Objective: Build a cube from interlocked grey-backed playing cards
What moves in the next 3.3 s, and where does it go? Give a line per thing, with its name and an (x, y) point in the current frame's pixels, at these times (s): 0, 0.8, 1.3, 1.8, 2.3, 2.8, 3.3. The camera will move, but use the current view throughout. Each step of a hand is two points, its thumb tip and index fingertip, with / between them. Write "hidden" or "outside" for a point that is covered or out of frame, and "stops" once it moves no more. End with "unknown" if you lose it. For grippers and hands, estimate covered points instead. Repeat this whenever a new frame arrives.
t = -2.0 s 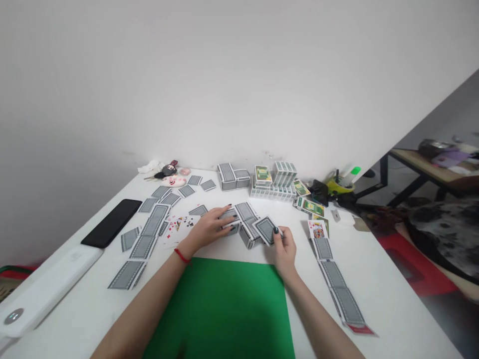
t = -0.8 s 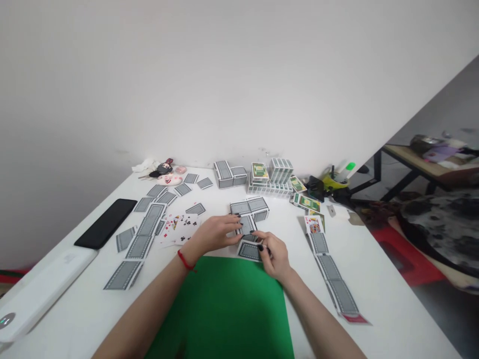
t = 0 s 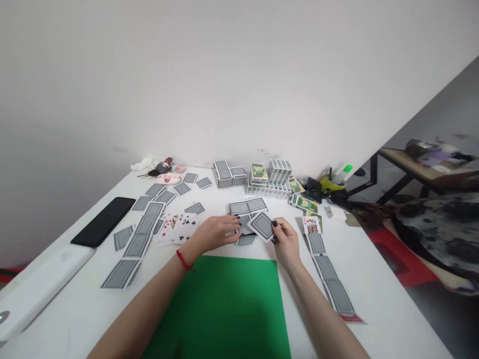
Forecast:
grey-backed playing card: (263, 226) (269, 220) (255, 229) (251, 229) (248, 231) stops
right hand: (273, 225)/(269, 227) (271, 227)/(269, 225) (261, 232)/(262, 238) (257, 232)/(253, 223) (255, 229)/(244, 231) stops

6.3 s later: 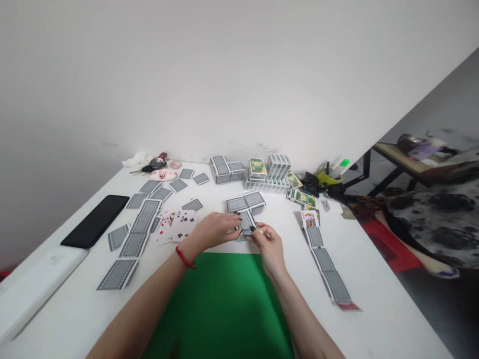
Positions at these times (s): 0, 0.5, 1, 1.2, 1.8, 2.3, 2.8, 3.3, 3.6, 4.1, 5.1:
right hand: (254, 229)/(258, 236) (258, 229)/(258, 236) (254, 228)/(257, 234) (258, 231)/(257, 232) (255, 232)/(259, 233) (256, 232)/(261, 233) (256, 233)/(257, 231) (253, 231)/(256, 233) (253, 227)/(258, 225) (255, 233)/(252, 235) (256, 237)/(250, 229)

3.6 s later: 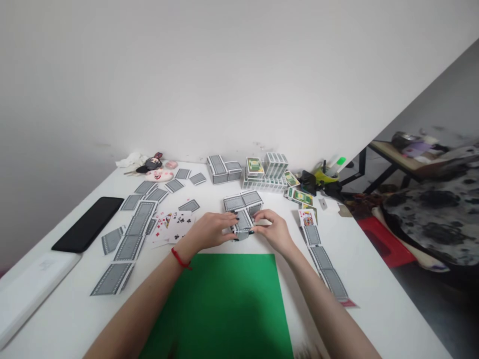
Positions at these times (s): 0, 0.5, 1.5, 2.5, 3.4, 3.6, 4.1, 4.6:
left hand: (237, 238)/(239, 225) (237, 237)/(239, 224) (235, 235)/(239, 224) (234, 235)/(238, 223) (233, 227)/(242, 218) stops
right hand: (250, 227)/(256, 225) (253, 233)/(249, 235) (253, 237)/(247, 229) (253, 228)/(250, 220) (248, 235)/(250, 228) (248, 232)/(253, 218) (251, 224)/(241, 220) (252, 225)/(252, 224)

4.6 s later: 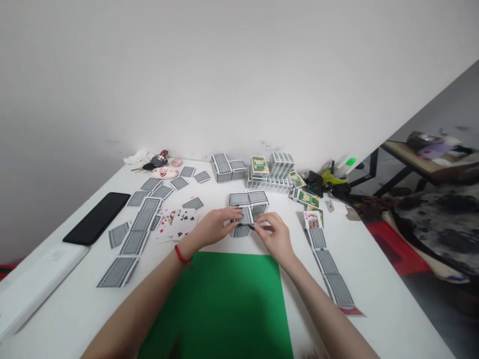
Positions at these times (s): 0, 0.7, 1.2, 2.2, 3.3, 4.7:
left hand: (238, 224)/(244, 219) (230, 222)/(244, 219) (235, 230)/(236, 230) (238, 230)/(246, 228) (239, 226)/(245, 215) (239, 229)/(231, 207)
right hand: (255, 225)/(255, 224) (251, 229)/(245, 230) (252, 231)/(245, 230) (252, 232)/(245, 227) (248, 230)/(242, 206) (236, 233)/(227, 203)

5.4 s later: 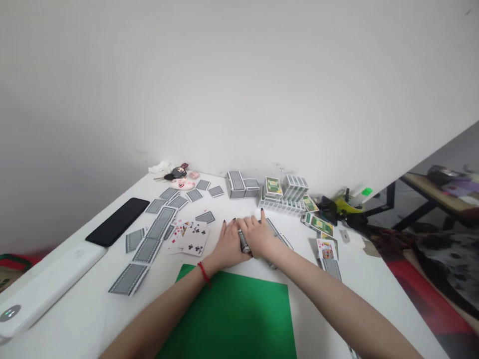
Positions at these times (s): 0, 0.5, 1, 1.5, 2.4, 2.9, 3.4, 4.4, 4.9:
interlocked grey-backed card structure: (254, 239) (254, 240) (254, 240) (258, 239) (262, 247) (256, 245) (253, 240) (252, 244) (251, 246)
left hand: (251, 257)/(245, 223) (250, 253)/(248, 222) (250, 256)/(246, 223) (250, 253)/(246, 222) (242, 230)/(245, 219) (229, 223)/(231, 215) (230, 231)/(234, 228) (239, 224)/(244, 221) (239, 225)/(244, 226)
right hand: (253, 254)/(237, 224) (256, 251)/(240, 219) (256, 260)/(239, 218) (256, 257)/(251, 212) (268, 234)/(266, 225) (272, 230)/(270, 216) (273, 234)/(272, 236) (265, 225)/(259, 222) (263, 224)/(259, 228)

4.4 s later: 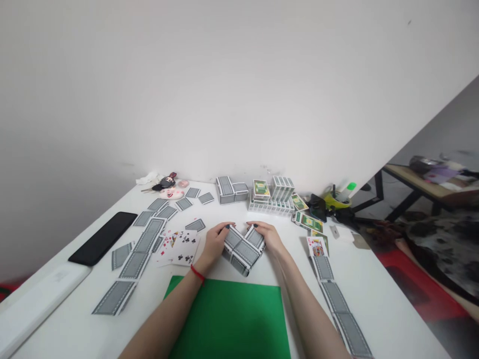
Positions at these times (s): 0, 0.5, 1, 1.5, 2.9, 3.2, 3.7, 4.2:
interlocked grey-backed card structure: (243, 248) (243, 251) (242, 255) (241, 258) (247, 234) (252, 232) (251, 231) (247, 244)
left hand: (229, 229)/(235, 226) (229, 231)/(235, 231) (233, 233)/(238, 234) (231, 237)/(236, 237) (228, 229)/(223, 211) (250, 250)/(248, 218) (253, 250)/(245, 216) (237, 241)/(248, 230)
right hand: (255, 229)/(249, 226) (253, 228)/(250, 231) (251, 241)/(250, 238) (255, 233)/(250, 238) (254, 252)/(257, 223) (258, 248)/(262, 218) (250, 251)/(263, 211) (255, 247)/(252, 225)

